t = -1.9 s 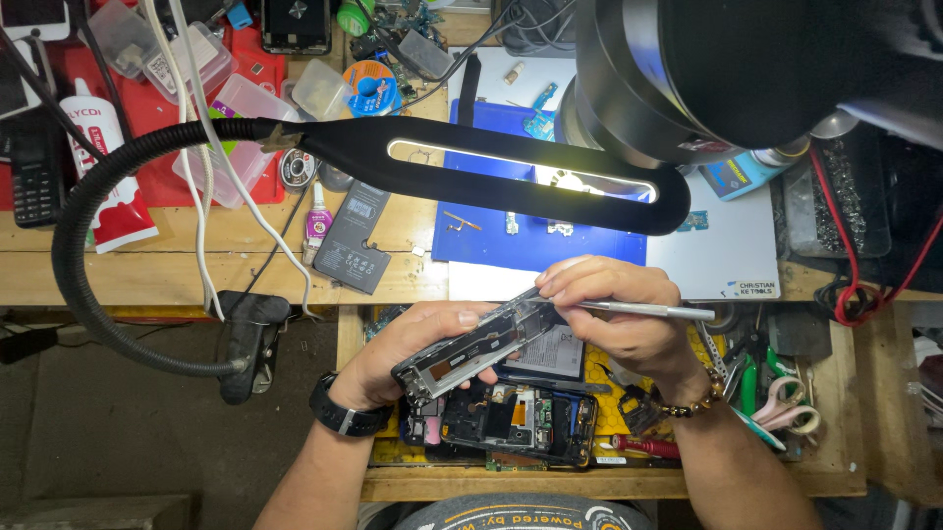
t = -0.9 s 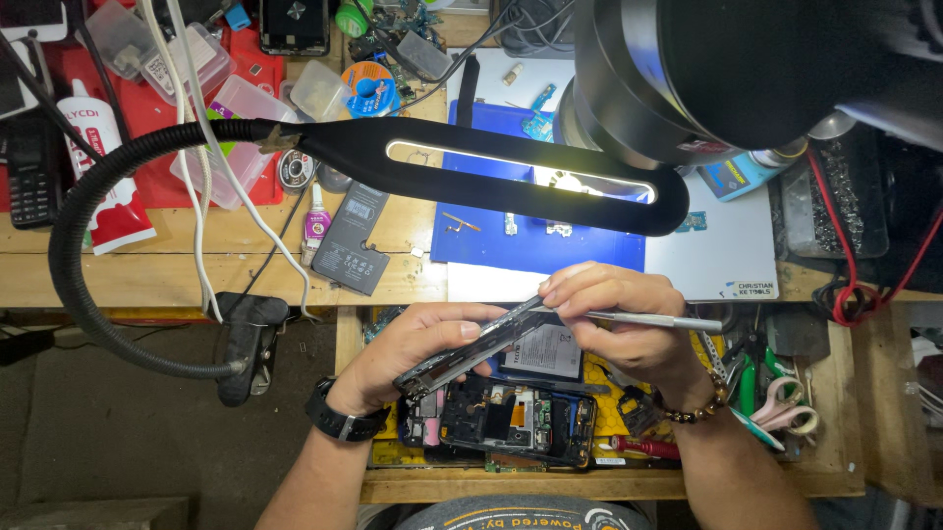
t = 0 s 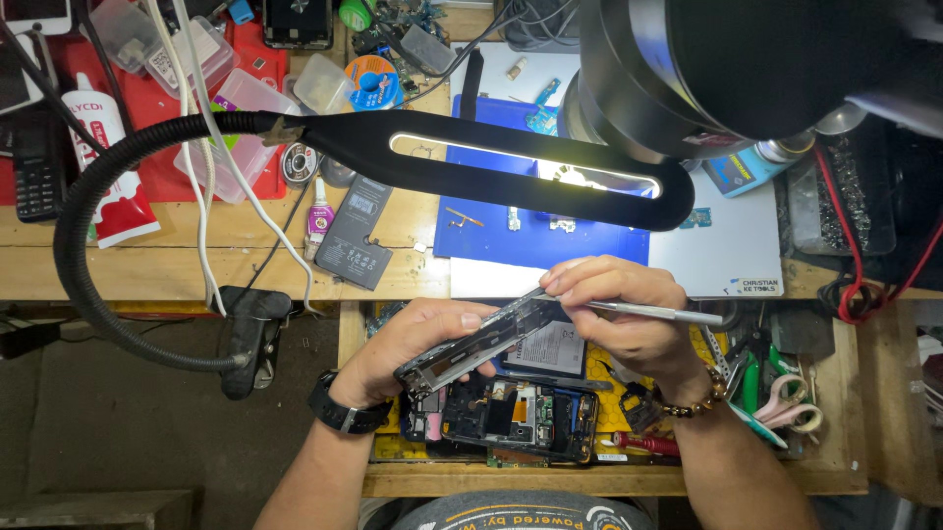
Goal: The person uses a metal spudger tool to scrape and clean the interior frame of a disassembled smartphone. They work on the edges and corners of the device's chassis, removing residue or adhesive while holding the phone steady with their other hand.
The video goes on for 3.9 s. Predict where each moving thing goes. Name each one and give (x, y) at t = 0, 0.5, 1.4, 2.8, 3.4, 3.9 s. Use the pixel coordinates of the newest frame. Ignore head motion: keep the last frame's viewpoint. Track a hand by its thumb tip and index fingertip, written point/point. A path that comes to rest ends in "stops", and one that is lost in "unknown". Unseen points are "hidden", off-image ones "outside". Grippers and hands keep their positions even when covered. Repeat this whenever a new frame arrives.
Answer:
silver metal spudger tool: (651, 311) (650, 313) (646, 322) (641, 322) stops

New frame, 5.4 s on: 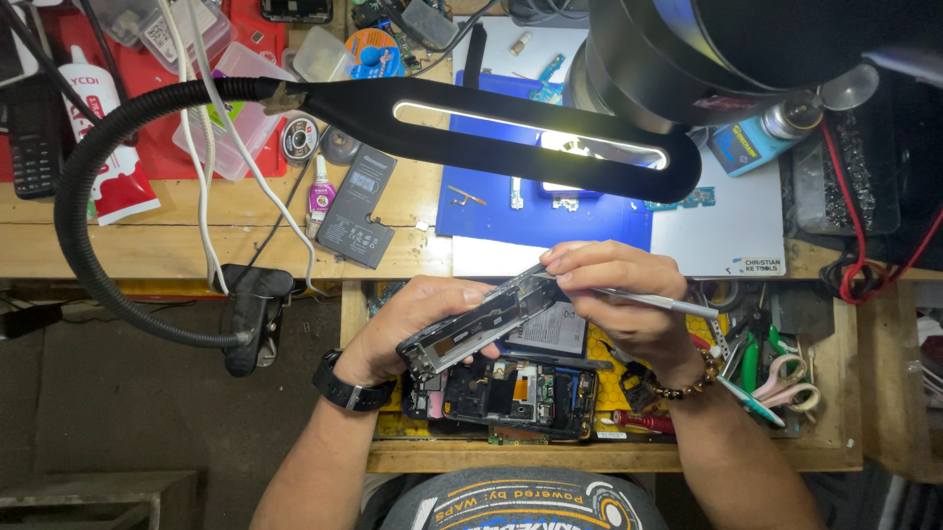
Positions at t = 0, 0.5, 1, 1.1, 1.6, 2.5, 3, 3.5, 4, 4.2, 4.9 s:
disassembled smartphone frame: (480, 321) (483, 315) (479, 308) (480, 308) (482, 304) (484, 314) (483, 313) (484, 313) (481, 300) stops
silver metal spudger tool: (650, 300) (671, 295) (902, 176) (886, 169) (854, 191) (624, 303) (618, 299) (626, 301) (782, 398) (843, 422) (825, 375)
left hand: (473, 291)/(508, 307) (471, 287)/(512, 302) (473, 278)/(509, 296) (472, 278)/(509, 295) (474, 275)/(509, 291) (476, 283)/(517, 300) (475, 282)/(513, 294) (477, 283)/(516, 293) (471, 268)/(510, 281) stops
right hand: (569, 297)/(564, 284) (587, 286)/(589, 277) (846, 142)/(854, 136) (831, 139)/(839, 131) (807, 154)/(813, 150) (575, 290)/(574, 282) (577, 289)/(576, 279) (579, 290)/(579, 281) (741, 389)/(760, 339) (868, 451)/(838, 380) (828, 383)/(837, 359)

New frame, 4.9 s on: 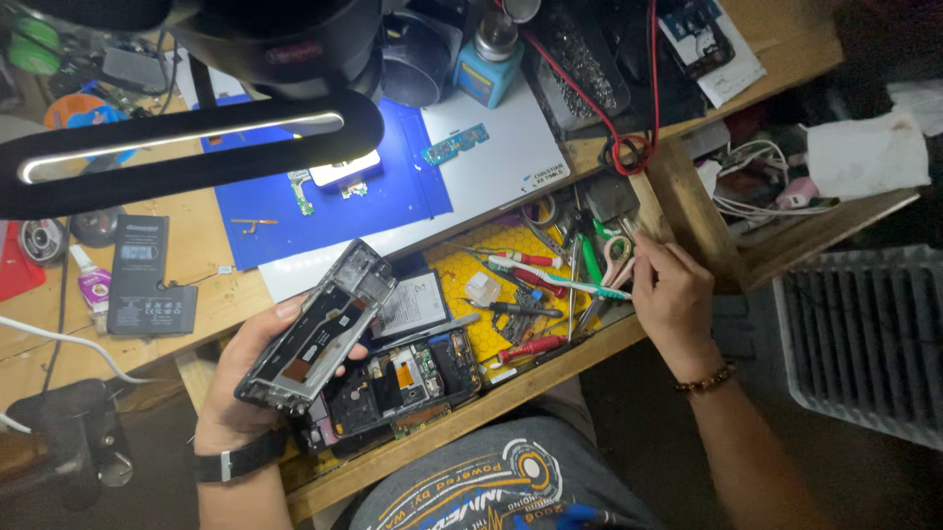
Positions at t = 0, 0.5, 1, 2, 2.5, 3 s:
silver metal spudger tool: (637, 238) (639, 223) (640, 227) (632, 234) (630, 228) (712, 245)
right hand: (641, 244)/(638, 222) (639, 238)/(638, 222) (640, 242)/(637, 226) (634, 240)/(635, 226) (632, 238)/(632, 229) (706, 249)/(711, 249)

